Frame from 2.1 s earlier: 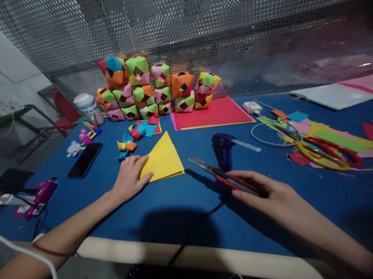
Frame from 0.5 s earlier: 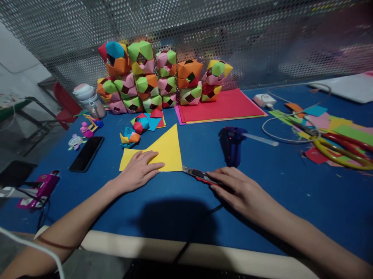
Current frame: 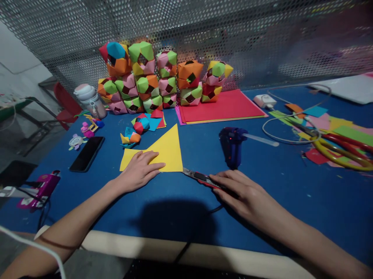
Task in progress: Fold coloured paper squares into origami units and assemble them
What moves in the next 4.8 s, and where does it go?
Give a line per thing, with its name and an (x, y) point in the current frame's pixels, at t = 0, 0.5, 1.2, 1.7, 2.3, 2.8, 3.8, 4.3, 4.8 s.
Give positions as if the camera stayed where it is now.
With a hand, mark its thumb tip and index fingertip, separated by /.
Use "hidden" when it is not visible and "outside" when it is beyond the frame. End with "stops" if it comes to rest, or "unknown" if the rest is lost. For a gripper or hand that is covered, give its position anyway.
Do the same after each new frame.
red and black utility knife: (205, 180) (202, 184) (198, 188) (193, 190) (183, 189) (179, 188) (174, 195) (165, 194) (155, 193)
left hand: (158, 172)/(165, 166) (158, 172)/(165, 166) (158, 172)/(165, 166) (153, 172)/(165, 167) (153, 172)/(165, 168) (147, 168)/(157, 168) (143, 168)/(151, 164) stops
right hand: (217, 189)/(206, 178) (214, 193)/(202, 182) (209, 200)/(196, 189) (203, 202)/(192, 190) (194, 202)/(183, 188) (190, 200)/(179, 188) (182, 209)/(173, 197) (173, 207)/(166, 198) (164, 205)/(156, 198)

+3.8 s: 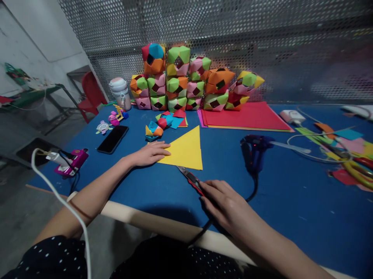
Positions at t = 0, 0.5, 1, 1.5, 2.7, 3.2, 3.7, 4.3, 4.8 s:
red and black utility knife: (195, 183) (184, 181) (174, 178) (170, 177) (165, 181) (156, 181) (154, 181) (155, 181) (163, 181)
yellow paper folded into a triangle: (187, 150) (187, 151) (185, 151) (182, 151) (178, 154) (176, 155) (177, 155) (177, 154) (176, 151)
left hand: (164, 156)/(170, 155) (164, 157)/(170, 155) (164, 157)/(170, 156) (159, 153)/(168, 153) (154, 160)/(162, 157) (154, 161)/(162, 157) (154, 162)/(162, 158) (155, 161)/(162, 158) (154, 159)/(160, 155)
right hand: (202, 195)/(192, 185) (193, 193)/(185, 185) (184, 190)/(176, 183) (180, 188)/(173, 180) (181, 190)/(173, 182) (173, 191)/(165, 182) (170, 191)/(163, 182) (171, 191)/(162, 184) (183, 191)/(170, 182)

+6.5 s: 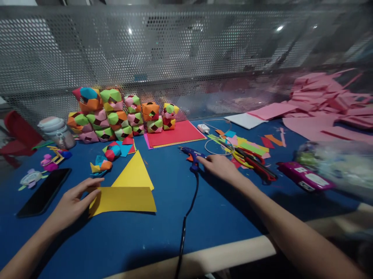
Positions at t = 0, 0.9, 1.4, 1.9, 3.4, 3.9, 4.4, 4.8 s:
yellow paper folded into a triangle: (135, 173) (135, 173) (135, 173) (128, 193) (180, 143) stops
yellow paper strip: (124, 200) (113, 189) (105, 181) (91, 182) (131, 184) (135, 196) (152, 193) (151, 196)
dark blue glue gun: (195, 157) (184, 160) (182, 164) stops
left hand: (100, 192)/(103, 181) (97, 184)/(97, 174) (106, 176)/(108, 168) (89, 182)/(88, 175) (110, 190)/(112, 187) (120, 198)/(120, 187) (140, 204)/(139, 199) (139, 174)/(137, 173)
right hand: (200, 158)/(207, 165) (183, 169)/(186, 164) (194, 191)/(193, 193) (130, 179)/(120, 174) (195, 141)/(191, 140) (182, 191)/(179, 190) (159, 178)/(166, 170) (154, 182)/(156, 173)

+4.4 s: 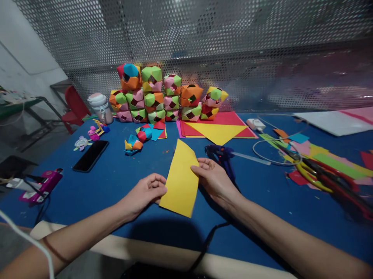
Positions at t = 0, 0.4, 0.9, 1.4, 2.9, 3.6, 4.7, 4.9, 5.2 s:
yellow paper strip: (181, 179) (178, 182) (190, 201) (187, 189) (189, 199) (190, 199) (184, 191) (182, 189) (181, 182)
left hand: (167, 186)/(166, 181) (168, 158)/(166, 156) (162, 170)/(162, 168) (154, 170)/(158, 171) (156, 177)/(160, 178) (156, 177)/(159, 179) (162, 172)/(165, 174) (167, 181)/(171, 184) (172, 187)/(172, 184)
right hand: (190, 166)/(199, 160) (183, 169)/(186, 160) (177, 166)/(183, 171) (172, 166)/(168, 169) (179, 190)/(173, 189) (179, 188)/(174, 187) (184, 194)/(174, 187) stops

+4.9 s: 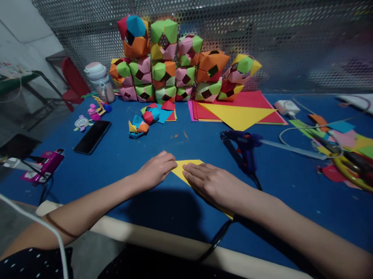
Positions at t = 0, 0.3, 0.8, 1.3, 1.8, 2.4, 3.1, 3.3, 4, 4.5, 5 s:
yellow paper strip: (191, 177) (190, 169) (190, 173) (191, 176) (205, 178) (190, 141) (174, 175) (175, 190) (180, 156) (181, 150) (180, 150)
left hand: (174, 167)/(178, 171) (179, 174)/(179, 171) (185, 179)/(177, 172) (175, 200)/(181, 181) (183, 171)/(184, 168) (177, 146)/(179, 140) (169, 170)/(170, 167) (170, 177)/(172, 175) (172, 160)/(174, 152) (167, 163)/(168, 146) (165, 163)/(168, 152)
right hand: (194, 183)/(182, 174) (195, 182)/(181, 172) (199, 176)/(197, 162) (202, 173)/(189, 162) (235, 189)/(214, 171) (256, 190)/(236, 180) (190, 164)/(186, 165) (189, 172)/(183, 170) (190, 166)/(194, 175) (189, 165)/(195, 173) (189, 164)/(195, 172)

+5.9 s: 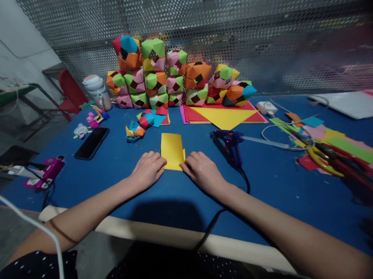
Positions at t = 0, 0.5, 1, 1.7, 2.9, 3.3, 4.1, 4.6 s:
red and black utility knife: (351, 166) (351, 166) (351, 166) (351, 166) (355, 165) (303, 168) (203, 173) (209, 169)
yellow paper strip: (173, 152) (172, 157) (171, 155) (173, 154) (174, 156) (173, 157) (172, 159) (175, 161)
left hand: (165, 166)/(165, 166) (165, 177)/(172, 174) (168, 177)/(169, 177) (160, 168)/(166, 168) (171, 166)/(176, 161) (170, 156)/(171, 142) (168, 151)/(173, 141) (169, 152)/(174, 142)
right hand: (182, 165)/(187, 168) (181, 170)/(176, 174) (179, 177)/(177, 177) (190, 174)/(181, 175) (345, 182)/(342, 167) unknown

